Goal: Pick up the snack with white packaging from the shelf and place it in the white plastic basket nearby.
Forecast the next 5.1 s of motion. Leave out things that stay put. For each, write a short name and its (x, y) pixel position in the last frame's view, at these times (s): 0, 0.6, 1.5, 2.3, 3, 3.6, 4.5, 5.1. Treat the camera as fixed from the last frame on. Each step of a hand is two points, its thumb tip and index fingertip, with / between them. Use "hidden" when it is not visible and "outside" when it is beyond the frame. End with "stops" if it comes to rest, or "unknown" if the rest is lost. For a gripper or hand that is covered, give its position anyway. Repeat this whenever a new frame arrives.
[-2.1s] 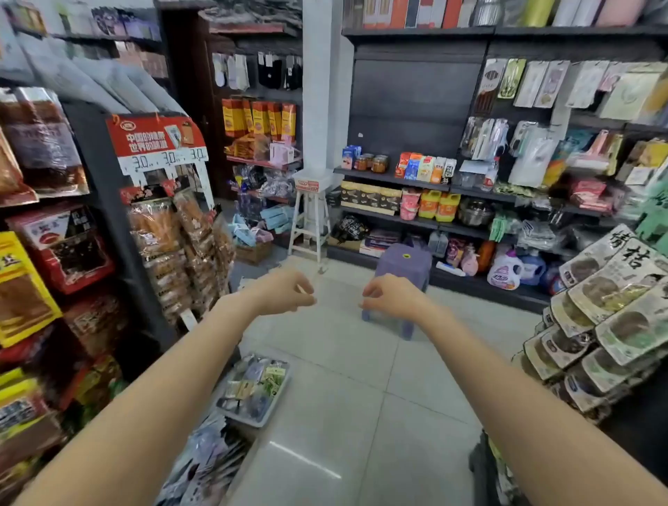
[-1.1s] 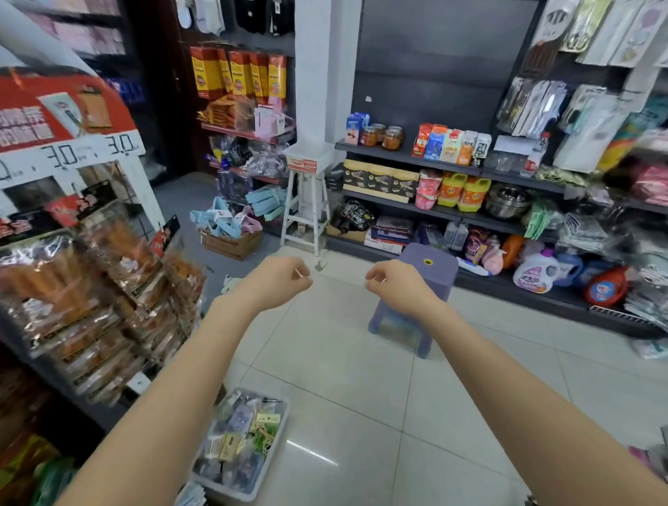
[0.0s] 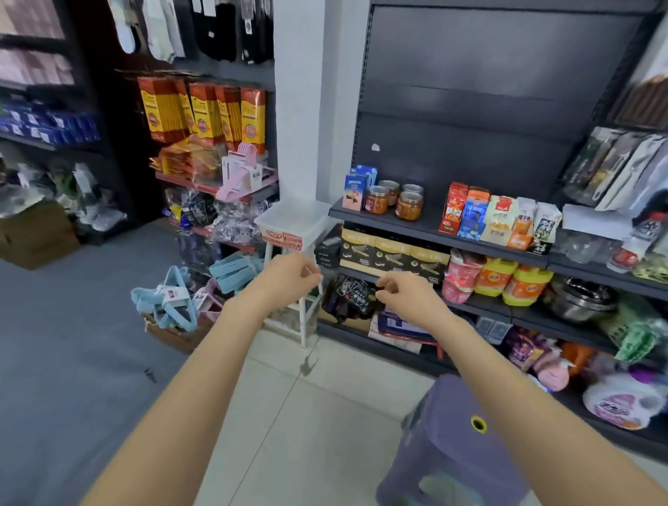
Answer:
white kelp snack packet: (546, 226) (546, 226) (546, 226) (546, 226) (546, 226) (546, 226) (550, 217) (551, 213)
left hand: (319, 273)/(320, 272) (362, 189)/(363, 191) (449, 166)/(449, 168) (510, 182)/(511, 185) (533, 198)/(535, 194) (533, 218)/(536, 199) (531, 207)/(536, 198) (528, 209)/(528, 212)
right hand: (377, 288)/(373, 283) (392, 201)/(390, 200) (463, 176)/(461, 178) (532, 186)/(529, 188) (553, 204)/(549, 202) (546, 219)/(548, 207) (561, 202)/(560, 202) (573, 207)/(574, 210)

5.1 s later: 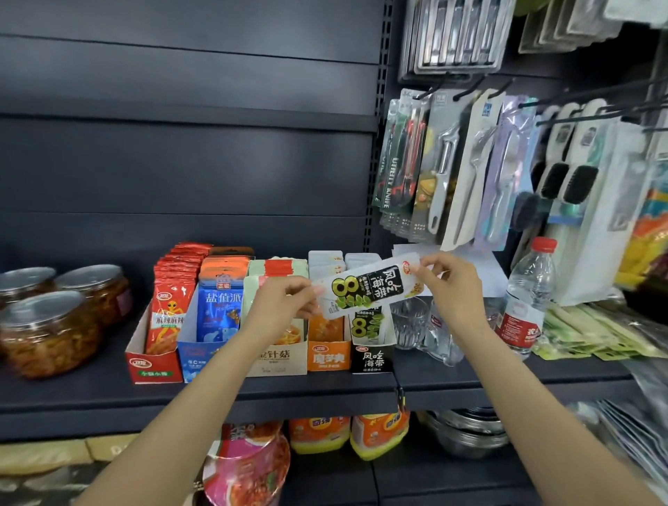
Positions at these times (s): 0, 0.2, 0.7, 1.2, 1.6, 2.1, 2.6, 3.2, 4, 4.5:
white kelp snack packet: (369, 286) (360, 286) (354, 293) (355, 295) (370, 293) (386, 303) (377, 326) (379, 334) stops
white kelp snack packet: (367, 323) (367, 323) (367, 323) (367, 323) (367, 323) (367, 323) (367, 323) (367, 323) (361, 298) (359, 291)
left hand: (319, 285)/(324, 292) (312, 282)/(321, 285) (310, 301)/(306, 263) (310, 304)/(304, 263) (322, 289)/(330, 288) (335, 338)/(328, 282) (335, 338)/(325, 283) (337, 333)/(323, 278) (331, 317)/(324, 259) (328, 282)/(327, 255)
right hand: (409, 262)/(413, 270) (415, 264)/(405, 279) (403, 305)/(399, 273) (410, 296)/(402, 270) (416, 287)/(416, 285) (418, 275)/(414, 271) (394, 300)/(386, 292) (390, 294)/(390, 308) (372, 275)/(371, 270) (370, 258)/(371, 258)

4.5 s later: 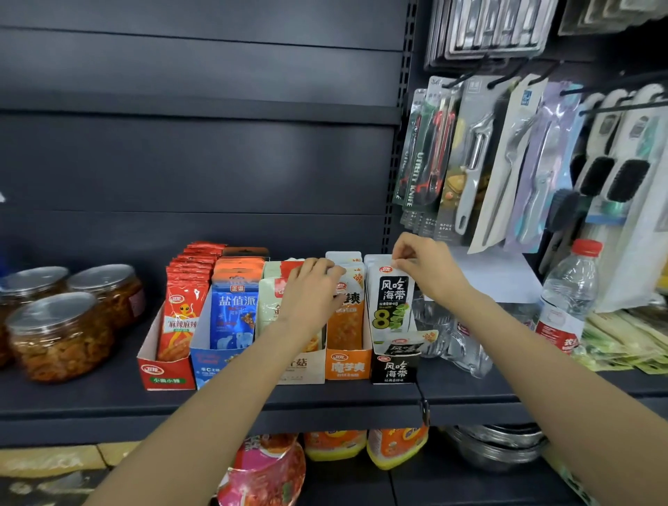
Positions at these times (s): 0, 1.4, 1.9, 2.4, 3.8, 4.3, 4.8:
white kelp snack packet: (390, 303) (406, 289) (415, 289) (440, 287) (403, 365) hidden hidden
left hand: (347, 285)/(346, 257) (344, 291)/(341, 250) (349, 293)/(341, 257) (360, 326)/(358, 303) (353, 353)/(357, 344) (355, 292)/(354, 257) (358, 298)/(354, 253)
right hand: (394, 261)/(395, 261) (436, 285)/(433, 252) (461, 272)/(443, 253) (463, 249)/(461, 255) (402, 326)/(405, 335) (399, 279)/(395, 271) (385, 277)/(390, 273)

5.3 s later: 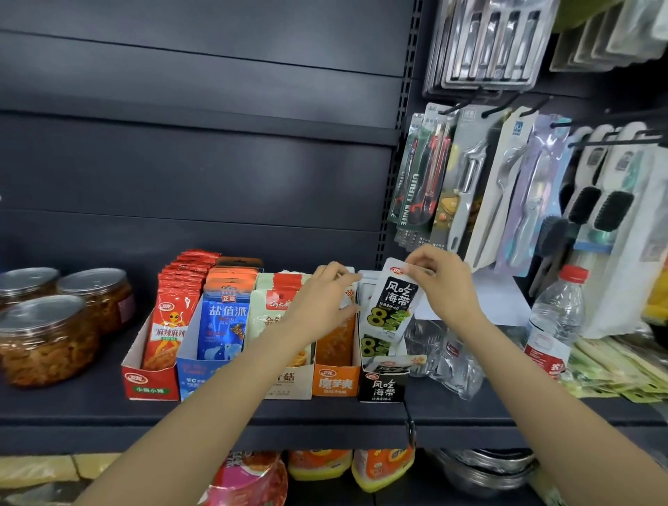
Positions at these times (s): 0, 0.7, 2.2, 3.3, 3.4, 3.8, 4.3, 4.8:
white kelp snack packet: (389, 309) (393, 295) (397, 287) (393, 362) (393, 363) hidden hidden hidden
white kelp snack packet: hidden (381, 328) (381, 328) (381, 328) (381, 328) (381, 328) (379, 322) (390, 313)
left hand: (360, 300)/(363, 266) (348, 292)/(352, 300) (335, 279)/(336, 277) (348, 360)/(345, 305) (348, 358)/(347, 303) (345, 318)/(340, 267) (336, 313)/(337, 267) (343, 296)/(346, 275)
right hand: (403, 265)/(404, 268) (442, 265)/(432, 280) (436, 271)/(435, 275) (393, 347)/(399, 357) (392, 340)/(399, 353) (388, 294)/(383, 278) (385, 283)/(381, 283) (397, 268)/(394, 270)

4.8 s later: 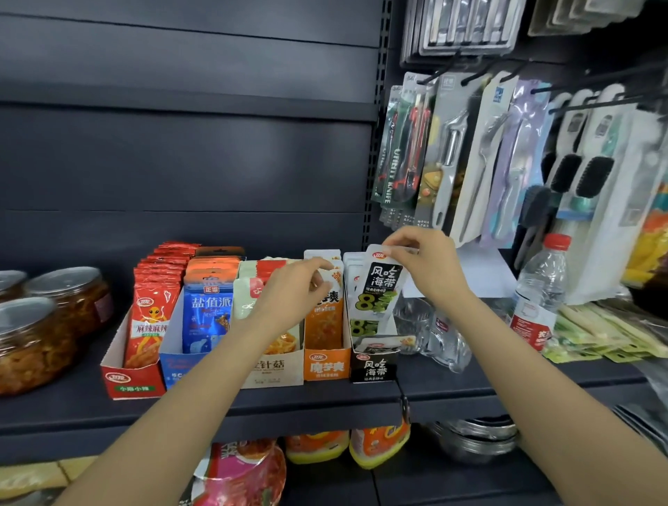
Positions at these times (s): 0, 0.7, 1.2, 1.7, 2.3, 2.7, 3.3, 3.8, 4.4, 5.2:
white kelp snack packet: (377, 291) (406, 267) (382, 265) (377, 276) (392, 284) (386, 315) (383, 345) hidden hidden hidden
white kelp snack packet: hidden (369, 310) (369, 310) (369, 310) (369, 310) (369, 310) (369, 310) (369, 310) (365, 295) (389, 281)
left hand: (330, 278)/(332, 258) (352, 264)/(361, 279) (342, 282)/(339, 245) (334, 287)/(330, 243) (332, 290)/(328, 273) (334, 340)/(317, 268) (334, 338)/(318, 269) (336, 309)/(324, 249) (335, 296)/(330, 243) (335, 269)/(340, 276)
right hand: (383, 246)/(380, 249) (446, 233)/(450, 234) (438, 273)/(418, 251) (425, 275)/(418, 250) (431, 250)/(428, 256) (397, 279)/(391, 277) (375, 314)/(384, 333) (366, 279)/(363, 261) (375, 255)/(370, 257) (434, 249)/(428, 263)

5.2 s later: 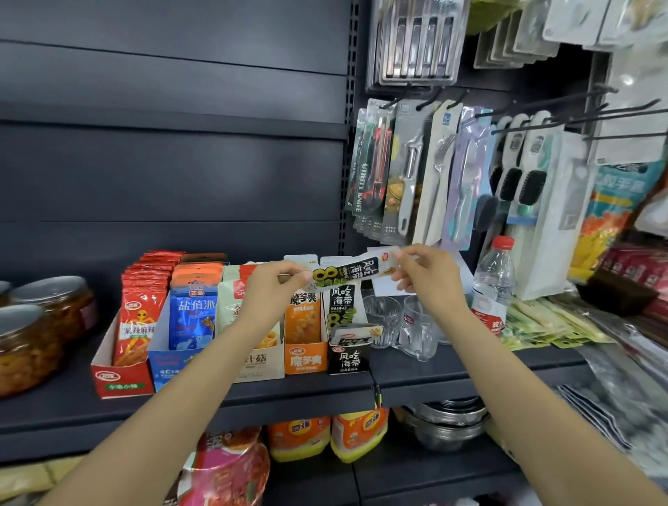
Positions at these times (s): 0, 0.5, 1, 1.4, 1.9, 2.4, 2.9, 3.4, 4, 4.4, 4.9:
white kelp snack packet: (350, 271) (333, 272) (337, 270) (351, 275) (350, 305) (349, 326) hidden hidden hidden hidden hidden
white kelp snack packet: (343, 304) (343, 304) (343, 304) (343, 304) (343, 304) (343, 304) (343, 304) (328, 286) (343, 265) (340, 257) (333, 274)
left hand: (310, 269)/(314, 275) (300, 285)/(293, 243) (303, 284)/(298, 255) (312, 282)/(315, 281) (315, 338)/(309, 284) (315, 333)/(310, 282) (310, 297)/(305, 250) (309, 294)/(306, 251) (326, 291)/(326, 273) (303, 267)/(307, 273) (299, 282)/(300, 262)
right hand: (395, 249)/(390, 261) (382, 279)/(375, 251) (394, 272)/(381, 251) (395, 255)/(393, 257) (370, 282)/(363, 276) (360, 311)/(356, 312) (345, 277)/(338, 265) (341, 264)/(342, 265) (377, 241)/(376, 245) (385, 245)/(387, 251) (379, 283)/(379, 265)

